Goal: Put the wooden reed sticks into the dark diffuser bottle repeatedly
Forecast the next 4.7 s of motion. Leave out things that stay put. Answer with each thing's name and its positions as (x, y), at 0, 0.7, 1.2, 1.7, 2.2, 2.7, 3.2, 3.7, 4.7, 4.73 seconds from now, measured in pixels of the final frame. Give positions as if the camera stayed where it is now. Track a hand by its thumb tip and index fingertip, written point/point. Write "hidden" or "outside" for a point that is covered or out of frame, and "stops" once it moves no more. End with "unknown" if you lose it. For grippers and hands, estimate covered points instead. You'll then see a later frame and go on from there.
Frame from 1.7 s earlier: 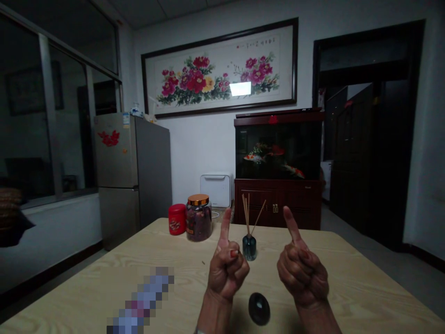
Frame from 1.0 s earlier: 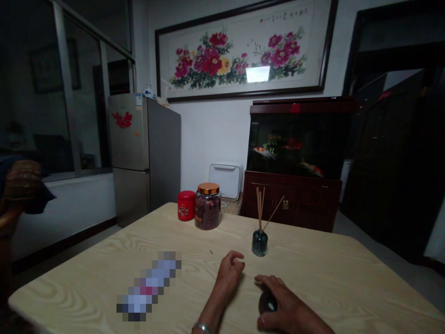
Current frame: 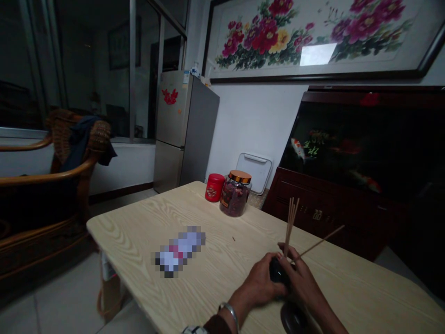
round dark lid: (295, 319) (295, 319) (301, 325) (290, 251) (290, 258) (288, 261) stops
bunch of wooden reed sticks: (292, 228) (336, 307) (338, 316) stops
left hand: (290, 295)/(282, 256) (293, 296)/(282, 262) (292, 297)/(282, 262) (293, 299)/(283, 265) (292, 300)/(283, 263) (291, 300)/(283, 263) (292, 299)/(283, 263) (292, 300)/(284, 264) stops
right hand: (278, 256)/(278, 249) (340, 320)/(344, 322) outside/(292, 303) (288, 255)/(295, 249) (290, 266)/(286, 248) (287, 255)/(286, 237) (294, 250)/(293, 238) (292, 265)/(290, 240) (286, 270)/(283, 252) (286, 270)/(283, 252)

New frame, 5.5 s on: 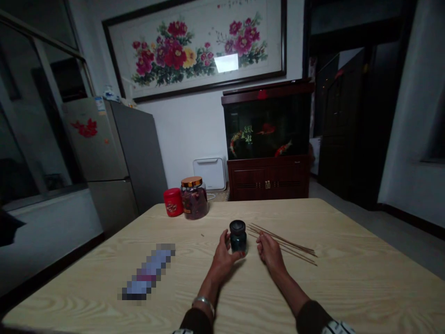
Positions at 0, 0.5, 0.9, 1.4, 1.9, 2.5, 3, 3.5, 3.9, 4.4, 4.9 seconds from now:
round dark lid: (237, 226) (237, 226) (237, 226) (237, 226) (237, 226) (236, 226) (236, 227) (237, 227) (237, 226) (246, 209) (245, 269)
right hand: (260, 232)/(258, 243) (258, 235)/(257, 245) (256, 234)/(257, 246) (269, 170)/(269, 196) (269, 188)/(268, 214) (225, 231)/(236, 222) (235, 237)/(225, 217) (234, 239)/(226, 220) (235, 242)/(228, 220) (240, 221)/(242, 209) (243, 278)/(249, 265)

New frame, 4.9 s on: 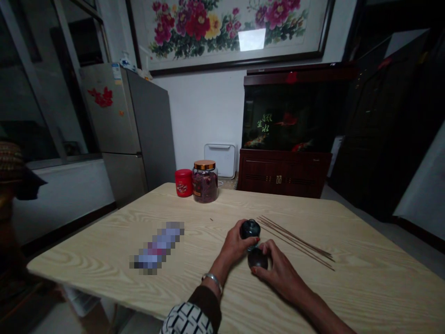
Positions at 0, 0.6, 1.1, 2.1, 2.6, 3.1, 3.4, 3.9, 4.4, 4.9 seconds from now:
wooden reed stick: hidden hidden (288, 235) (262, 192) (253, 197) stops
wooden reed stick: hidden hidden hidden hidden hidden hidden (290, 233) (290, 209) (289, 201) (263, 202)
right hand: (256, 269)/(264, 257) (297, 245)/(294, 248) (292, 235)/(291, 238) (265, 201)/(266, 200) (257, 210)/(256, 211) (287, 234)/(286, 237) (287, 233)/(286, 237) (291, 205)/(290, 204) (282, 203)/(285, 200) (257, 214)/(255, 215)

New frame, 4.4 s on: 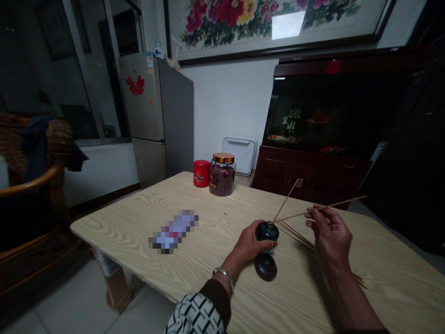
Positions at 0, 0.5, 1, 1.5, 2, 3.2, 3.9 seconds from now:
wooden reed stick: (320, 209) (287, 206) (292, 205) (292, 205) (292, 205) hidden hidden
wooden reed stick: hidden hidden hidden (315, 240) (322, 216) (285, 196) hidden
right hand: (312, 210)/(315, 207) (279, 218)/(276, 218) (309, 241)/(308, 242) (309, 234)/(307, 236) (323, 217)/(326, 217) (277, 215)/(276, 217) (310, 245)/(308, 247)

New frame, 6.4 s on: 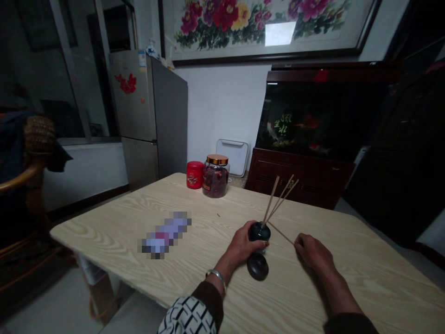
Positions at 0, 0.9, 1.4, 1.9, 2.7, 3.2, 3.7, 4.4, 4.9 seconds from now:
wooden reed stick: hidden (303, 219) (320, 205) (286, 199) (287, 202) (287, 202) (287, 202) hidden hidden
wooden reed stick: hidden hidden hidden hidden (296, 247) (301, 241) (302, 216) (307, 196) (280, 199)
right hand: (299, 244)/(298, 248) (304, 219)/(304, 215) (303, 210)/(308, 211) (275, 211)/(275, 212) (298, 248)/(297, 249) (296, 236)/(297, 240) (302, 219)/(303, 215) (295, 204)/(298, 202) (271, 213)/(272, 213)

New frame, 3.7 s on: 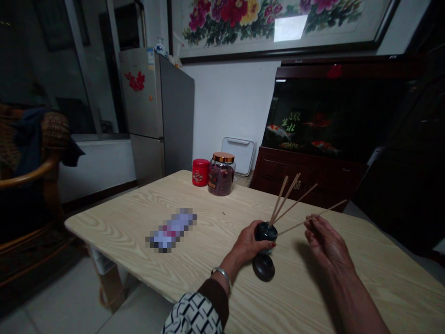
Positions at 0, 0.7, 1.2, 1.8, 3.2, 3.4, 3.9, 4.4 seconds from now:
dark glass diffuser bottle: (266, 237) (265, 237) (266, 237) (266, 237) (269, 211) stops
bunch of wooden reed sticks: hidden hidden hidden (277, 199) (280, 180) stops
wooden reed stick: (311, 218) (319, 197) (288, 199) (286, 199) hidden hidden hidden hidden
left hand: (275, 247)/(267, 225) (275, 247)/(266, 224) (274, 246)/(267, 224) (274, 247)/(266, 224) (257, 233)/(258, 225) (258, 233)/(261, 230) (267, 213)/(264, 186) (266, 192)/(261, 154)
right hand: (311, 220)/(313, 217) (306, 205)/(309, 203) (279, 213)/(279, 214) (278, 219)/(277, 223) (273, 216)/(276, 215) (278, 232)/(279, 232) (327, 207)/(319, 184) (377, 197)/(362, 157)

